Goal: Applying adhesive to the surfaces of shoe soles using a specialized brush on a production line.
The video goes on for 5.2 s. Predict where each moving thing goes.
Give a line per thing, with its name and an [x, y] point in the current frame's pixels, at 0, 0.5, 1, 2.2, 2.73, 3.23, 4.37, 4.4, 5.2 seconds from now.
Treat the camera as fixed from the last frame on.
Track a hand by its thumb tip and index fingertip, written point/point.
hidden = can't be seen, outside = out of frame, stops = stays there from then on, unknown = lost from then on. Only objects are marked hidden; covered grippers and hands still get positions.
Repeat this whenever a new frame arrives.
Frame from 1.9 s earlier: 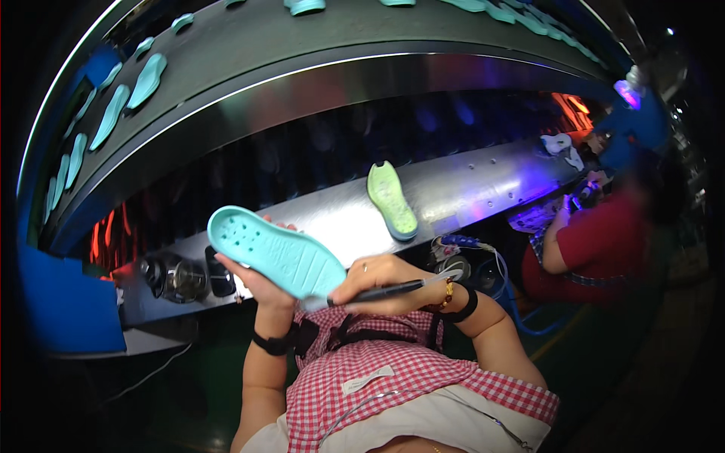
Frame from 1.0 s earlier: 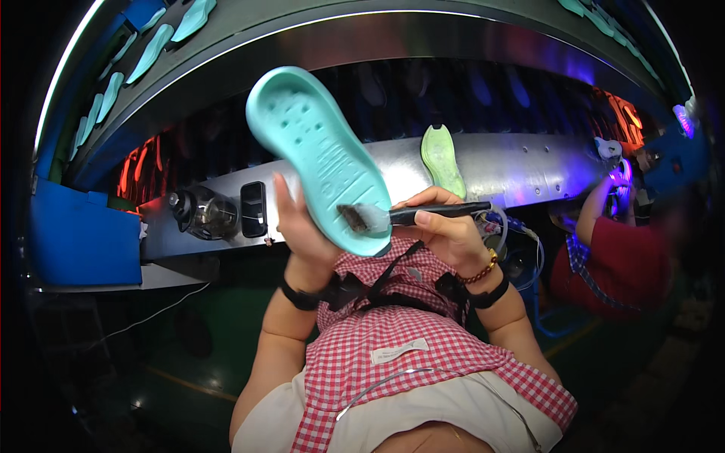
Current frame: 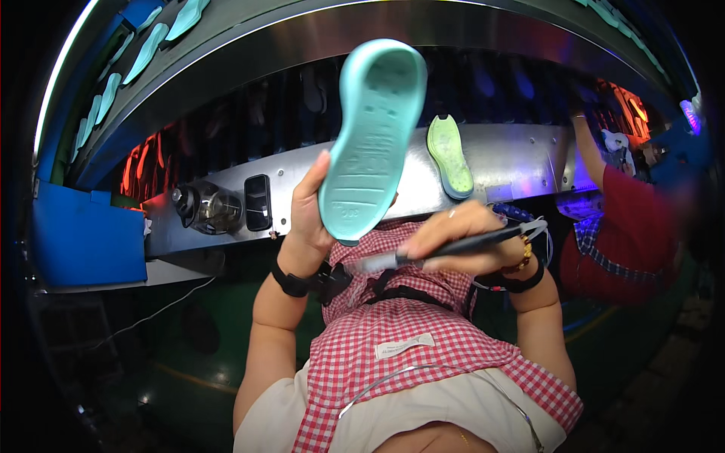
black adhesive brush with tube: [436, 250] [451, 255] [428, 206] [477, 190] [474, 188] [470, 194] [480, 189] [478, 189] [470, 187]
turquoise shoe sole: [372, 142] [399, 211] [394, 187] outside stops
turquoise shoe sole: outside outside outside outside outside outside [256, 125] [251, 138] [276, 180]
left hand: [319, 152]/[368, 140] [377, 199]/[394, 201] [360, 186]/[385, 183] [217, 29]/[267, 9] outside outside [246, 154]/[258, 124] [250, 156]/[258, 127] [305, 181]/[332, 159]
right hand: [429, 266]/[417, 252] [448, 259]/[431, 255] [421, 217]/[409, 204] [489, 190]/[481, 181] [483, 189]/[475, 181] [467, 196]/[464, 184] [477, 188]/[474, 180] [476, 188]/[473, 181] [468, 186]/[464, 177]

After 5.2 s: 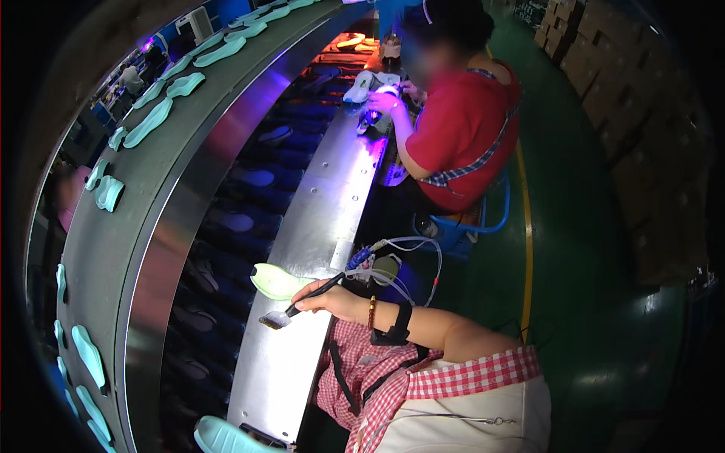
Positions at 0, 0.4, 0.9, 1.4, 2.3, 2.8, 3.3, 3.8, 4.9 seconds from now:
black adhesive brush with tube: [304, 302] [296, 327] [266, 339] [295, 368] [302, 372] [283, 369] [306, 372] [314, 355] [273, 361]
turquoise shoe sole: [232, 438] [281, 370] [287, 372] [264, 390] [235, 409] [217, 382] [260, 362] [274, 382] [261, 391]
left hand: [243, 421]/[237, 391] [242, 387]/[249, 357] [252, 390]/[261, 353] [233, 408]/[240, 373] [220, 447]/[202, 395] [233, 420]/[224, 374] [245, 394]/[258, 366] [250, 403]/[267, 382] [227, 422]/[230, 368]
right hand: [300, 306]/[294, 302] [295, 334]/[284, 330] [265, 345]/[258, 342] [300, 382]/[290, 380] [313, 386]/[296, 387] [284, 370]/[274, 369] [321, 386]/[302, 392] [324, 364]/[311, 372] [276, 372]/[261, 367]

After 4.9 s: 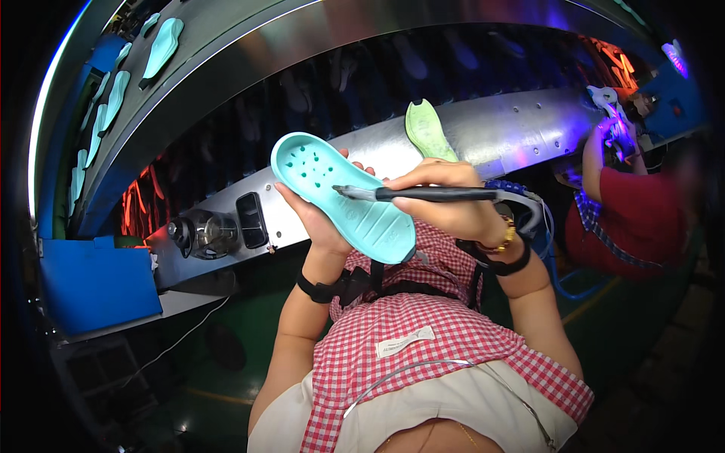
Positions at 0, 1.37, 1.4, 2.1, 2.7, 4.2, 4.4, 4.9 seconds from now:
black adhesive brush with tube: [413, 194] [413, 206] [415, 201] [447, 220] [464, 195] [460, 167] [459, 170] [464, 182]
turquoise shoe sole: [343, 197] [343, 128] [343, 128] [398, 192] [374, 193] [209, 12] stops
left hand: [272, 188]/[339, 151] [292, 169]/[340, 140] [293, 169]/[340, 141] [366, 175]/[387, 182] [338, 182]/[358, 185] outside/[248, 0] outside outside
right hand: [402, 204]/[394, 186] [409, 215]/[394, 200] [409, 218]/[393, 203] [441, 238]/[424, 235] [459, 213]/[446, 204] [469, 167]/[460, 160] [461, 170]/[454, 164] [464, 182]/[457, 177]

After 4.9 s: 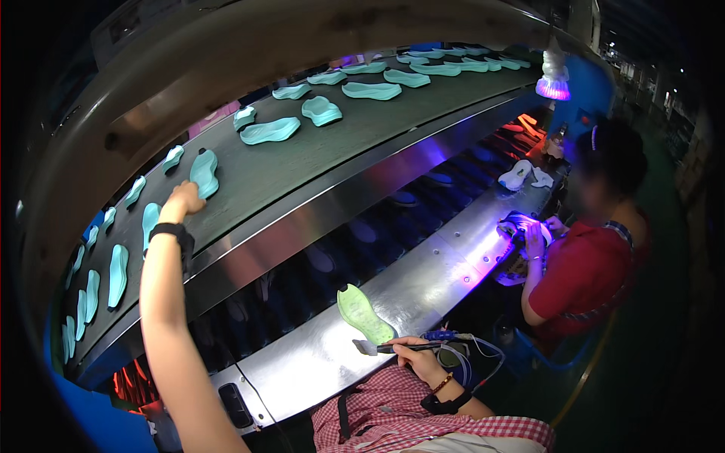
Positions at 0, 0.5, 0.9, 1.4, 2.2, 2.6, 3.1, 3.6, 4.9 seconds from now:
black adhesive brush with tube: [397, 348] [389, 334] [381, 345] [329, 347] [330, 395] [333, 377] [342, 390] [341, 385] [345, 376]
turquoise shoe sole: [204, 173] [202, 270] [277, 378] [325, 383] [304, 382] [270, 375] [257, 376] [296, 350] [299, 374]
left hand: [205, 207]/[196, 183] [199, 301]/[198, 285] [255, 376]/[285, 358] [283, 375]/[321, 358] [264, 374]/[299, 355] [229, 385]/[258, 349] [211, 383]/[245, 347] [266, 371]/[298, 359] [254, 363]/[299, 343]
right hand: [396, 348]/[390, 346] [388, 341]/[384, 331] [384, 347]/[377, 337] [326, 351]/[322, 344] [327, 402]/[317, 395] [334, 392]/[322, 383] [343, 402]/[329, 393] [340, 399]/[328, 390] [343, 383]/[334, 374]

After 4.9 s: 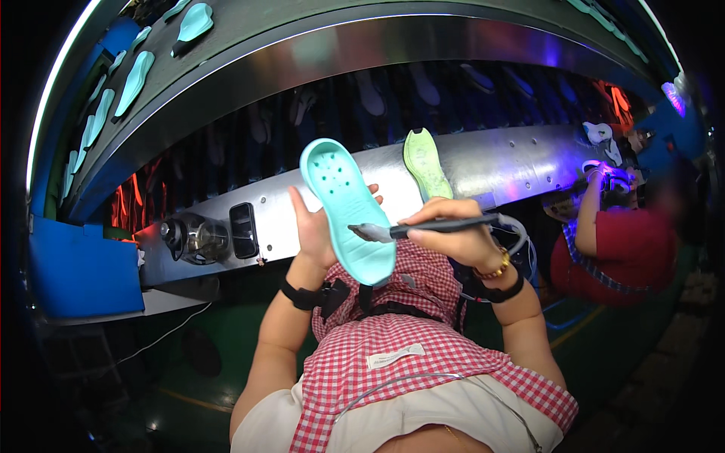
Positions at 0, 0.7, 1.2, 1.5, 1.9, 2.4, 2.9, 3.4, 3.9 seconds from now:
black adhesive brush with tube: [421, 229] [407, 271] [410, 221] [411, 228] [413, 226] [421, 240] [442, 222] [441, 227] [405, 192]
turquoise shoe sole: [348, 211] [328, 205] [316, 176] [333, 153] [341, 140] [398, 185] [387, 208] [368, 204] [385, 187]
left hand: [295, 186]/[359, 173] [267, 196]/[328, 157] [250, 174]/[313, 146] [289, 180]/[344, 154] [295, 173]/[344, 149] [360, 171]/[390, 175] [359, 195]/[377, 197] [339, 195]/[355, 192] [361, 187]/[378, 181]
right hand: [416, 237]/[408, 222] [399, 288]/[387, 273] [415, 226]/[405, 216] [405, 236]/[396, 221] [406, 231]/[396, 215] [420, 255]/[407, 246] [443, 233]/[427, 223] [440, 243]/[426, 232] [389, 198]/[387, 198]

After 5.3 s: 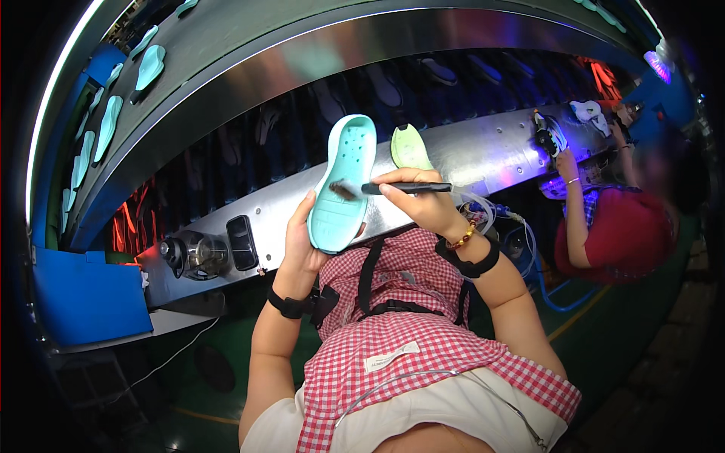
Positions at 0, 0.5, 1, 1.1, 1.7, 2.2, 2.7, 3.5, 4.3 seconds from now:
black adhesive brush with tube: [389, 188] [365, 184] [373, 217] [382, 219] [454, 168] [447, 168] [461, 189] [452, 177] [377, 210]
turquoise shoe sole: [343, 183] [347, 193] [334, 189] [332, 188] [214, 68] [201, 52] [193, 40] [193, 40] hidden
turquoise shoe sole: hidden hidden hidden hidden outside outside outside [259, 63] [341, 233]
left hand: [312, 192]/[343, 184] [329, 194]/[350, 188] [310, 196]/[336, 189] [301, 195]/[328, 188] [176, 93]/[218, 64] outside outside [249, 87]/[251, 79] [288, 223]/[333, 200]
right hand: [387, 188]/[379, 179] [359, 198]/[363, 173] [376, 226]/[363, 207] [391, 214]/[370, 211] [490, 172]/[465, 162] [473, 175]/[460, 167] [464, 195]/[465, 185] [459, 178]/[457, 167] [384, 212]/[379, 200]

